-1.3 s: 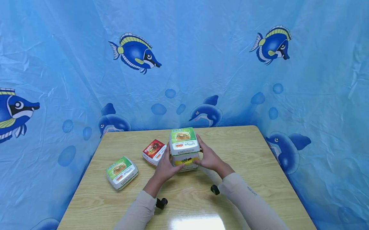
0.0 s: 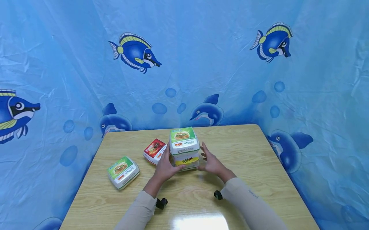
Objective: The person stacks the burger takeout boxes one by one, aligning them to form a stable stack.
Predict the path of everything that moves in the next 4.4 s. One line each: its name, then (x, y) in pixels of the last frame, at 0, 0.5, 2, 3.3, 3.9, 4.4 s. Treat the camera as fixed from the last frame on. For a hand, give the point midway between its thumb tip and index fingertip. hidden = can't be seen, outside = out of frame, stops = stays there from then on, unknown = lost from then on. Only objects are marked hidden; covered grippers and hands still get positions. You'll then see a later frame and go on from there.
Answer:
right hand: (202, 154) (202, 159) (200, 160) (199, 144) stops

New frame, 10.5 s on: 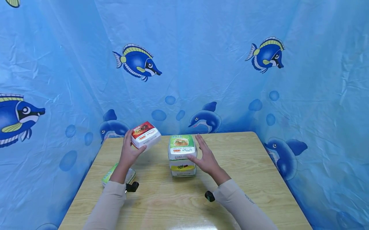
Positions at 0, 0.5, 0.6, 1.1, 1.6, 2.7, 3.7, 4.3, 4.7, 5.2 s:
red-topped burger box: (145, 135) (147, 129) (148, 128) (157, 128) (166, 127) (183, 131) (181, 134) stops
left hand: (142, 137) (143, 132) (144, 131) (152, 129) (160, 128) (176, 130) (176, 133) stops
right hand: (194, 144) (194, 144) (194, 144) (195, 144) (194, 142) (199, 135) (198, 138) stops

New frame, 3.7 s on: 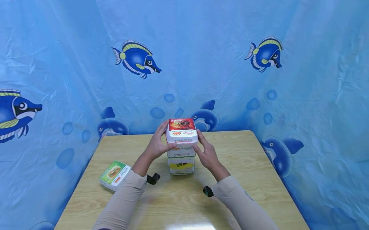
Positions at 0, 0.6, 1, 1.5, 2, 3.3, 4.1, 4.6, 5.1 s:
left hand: (176, 131) (176, 133) (176, 133) (176, 134) (175, 134) (175, 136) (170, 139) (141, 151) (104, 170)

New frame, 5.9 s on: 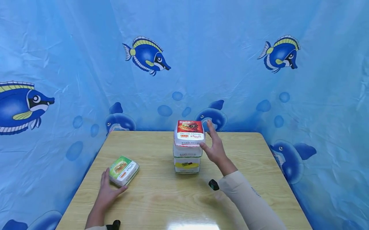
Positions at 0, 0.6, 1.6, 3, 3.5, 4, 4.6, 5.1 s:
green-topped burger box: (123, 171) (128, 170) (131, 159) (138, 128) (150, 115) (168, 113) (185, 116) (188, 117)
left hand: (119, 178) (125, 174) (126, 160) (134, 128) (145, 114) (162, 111) (178, 113) (181, 113)

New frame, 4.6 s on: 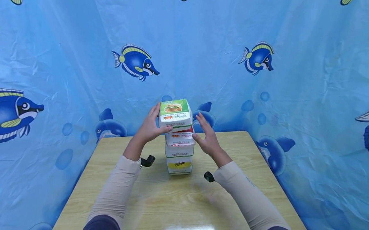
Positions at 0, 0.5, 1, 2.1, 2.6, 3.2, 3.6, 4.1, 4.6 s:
green-topped burger box: (176, 114) (178, 115) (181, 118) (182, 120) (181, 121) (180, 121) (181, 121) stops
left hand: (168, 114) (171, 114) (173, 117) (172, 120) (172, 121) (170, 121) stops

